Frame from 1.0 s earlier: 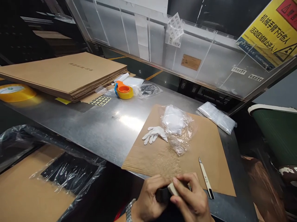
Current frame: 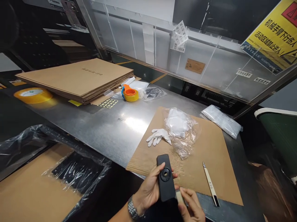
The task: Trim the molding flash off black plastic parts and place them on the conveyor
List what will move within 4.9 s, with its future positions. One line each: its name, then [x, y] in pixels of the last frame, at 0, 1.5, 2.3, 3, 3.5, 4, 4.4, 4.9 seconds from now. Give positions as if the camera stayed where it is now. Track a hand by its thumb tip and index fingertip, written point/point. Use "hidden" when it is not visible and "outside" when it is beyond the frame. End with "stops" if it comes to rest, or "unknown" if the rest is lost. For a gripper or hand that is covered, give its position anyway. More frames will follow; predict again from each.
black plastic housing: [166, 178] [177, 182] [162, 186] [171, 187] [172, 192] [172, 192] [171, 198] [162, 185]
beige wedge-shaped block: [180, 197] [165, 199] [162, 210] [191, 167] stops
left hand: [165, 163]/[172, 164] [170, 169]/[183, 173] [161, 166]/[166, 175] [173, 189]/[176, 176] [174, 196]/[178, 181] [177, 197]/[180, 191] [167, 182]/[178, 176] [160, 167]/[173, 177]
right hand: [182, 204]/[181, 191] [164, 207]/[160, 194] [162, 221]/[161, 212] [183, 184]/[180, 174] [181, 188]/[180, 191] [182, 194]/[185, 197] [194, 178]/[190, 174] [208, 176]/[204, 179]

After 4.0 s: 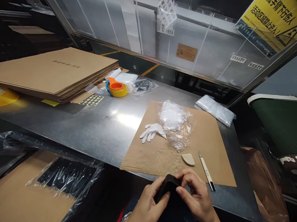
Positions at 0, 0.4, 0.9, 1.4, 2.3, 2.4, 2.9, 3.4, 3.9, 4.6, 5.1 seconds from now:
black plastic housing: [168, 188] [168, 193] [158, 182] [153, 168] [149, 168] [149, 167] [140, 168] [134, 172] [135, 173] [148, 169] [149, 169]
cream utility knife: [207, 171] [207, 171] [204, 175] [165, 210] [161, 211] [161, 211] [165, 206] [156, 204] [158, 204] [174, 188] [175, 194]
left hand: [173, 192]/[176, 185] [162, 179]/[174, 170] [155, 164]/[170, 172] [145, 154]/[159, 158] [136, 157]/[147, 148] [136, 157]/[147, 148] [122, 167]/[127, 151] [111, 178]/[115, 156] [117, 175]/[113, 158] [138, 157]/[152, 157] [141, 157]/[152, 151]
right hand: [179, 189]/[182, 191] [190, 171]/[187, 166] [204, 166]/[201, 168] [161, 206]/[160, 219] [155, 205]/[161, 220] [155, 204]/[160, 220] [161, 204]/[157, 195] [161, 201]/[159, 190] [166, 202]/[161, 191] [179, 193]/[170, 180] [174, 198]/[171, 183]

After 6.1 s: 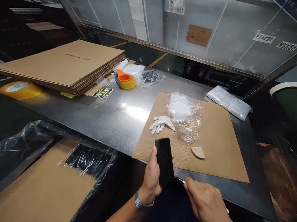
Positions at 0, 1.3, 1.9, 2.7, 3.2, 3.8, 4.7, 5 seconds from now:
black plastic housing: [164, 162] [169, 161] [178, 172] [178, 179] [181, 182] [180, 183] [192, 178] [192, 178]
cream utility knife: [189, 186] [217, 161] stops
left hand: [157, 146]/[166, 144] [164, 146]/[176, 156] [178, 156]/[190, 165] [176, 158]/[189, 173] [179, 161]/[190, 173] [179, 161]/[193, 175] [190, 178]/[183, 156] [192, 180]/[191, 167]
right hand: [189, 186]/[187, 188] [212, 156]/[210, 155] [168, 198]/[167, 185] [193, 155]/[188, 152] [188, 165]/[185, 159] [192, 155]/[189, 166] [203, 159]/[194, 152] [204, 161]/[197, 151]

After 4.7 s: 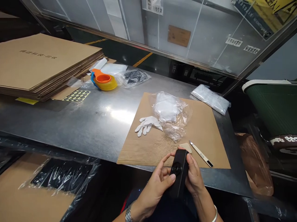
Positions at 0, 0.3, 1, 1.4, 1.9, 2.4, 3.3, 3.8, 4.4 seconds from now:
black plastic housing: [178, 173] [178, 173] [181, 179] [180, 180] [180, 180] [180, 181] [179, 180] stops
left hand: [176, 173]/[170, 154] [177, 175]/[177, 163] [177, 187]/[186, 171] [175, 196]/[184, 173] [176, 195]/[184, 175] [177, 192]/[184, 176] [174, 195]/[180, 174] [173, 194]/[177, 175] [171, 178]/[177, 175]
right hand: [188, 154]/[180, 148] [189, 155]/[183, 147] [187, 156]/[184, 155] [186, 157]/[183, 157] [185, 158]/[183, 156] [185, 160]/[183, 157] [186, 161]/[183, 156] [185, 163]/[183, 156] [185, 160]/[182, 157]

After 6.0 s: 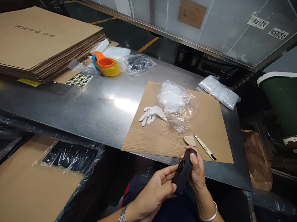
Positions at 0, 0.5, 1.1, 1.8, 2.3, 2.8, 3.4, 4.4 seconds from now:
black plastic housing: [183, 171] [183, 172] [182, 172] [182, 171] [182, 171] [183, 170] [181, 168] [175, 157]
left hand: [181, 187]/[184, 168] [180, 184]/[181, 168] [179, 179]/[183, 169] [178, 176]/[184, 170] [176, 172]/[182, 168] [180, 179]/[184, 168] [176, 187]/[185, 167] [173, 174]/[176, 158]

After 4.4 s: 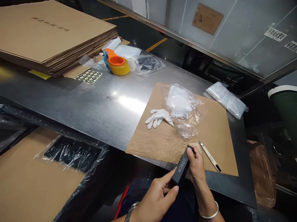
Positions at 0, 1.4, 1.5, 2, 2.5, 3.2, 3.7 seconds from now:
black plastic housing: [182, 166] [186, 177] [186, 178] [187, 178] [186, 180] [186, 182] [192, 182]
left hand: [181, 186]/[183, 168] [184, 190]/[176, 196] [184, 190]/[176, 197] [187, 191]/[177, 197] [186, 190]/[177, 199] [185, 188]/[177, 203] [190, 196]/[181, 210]

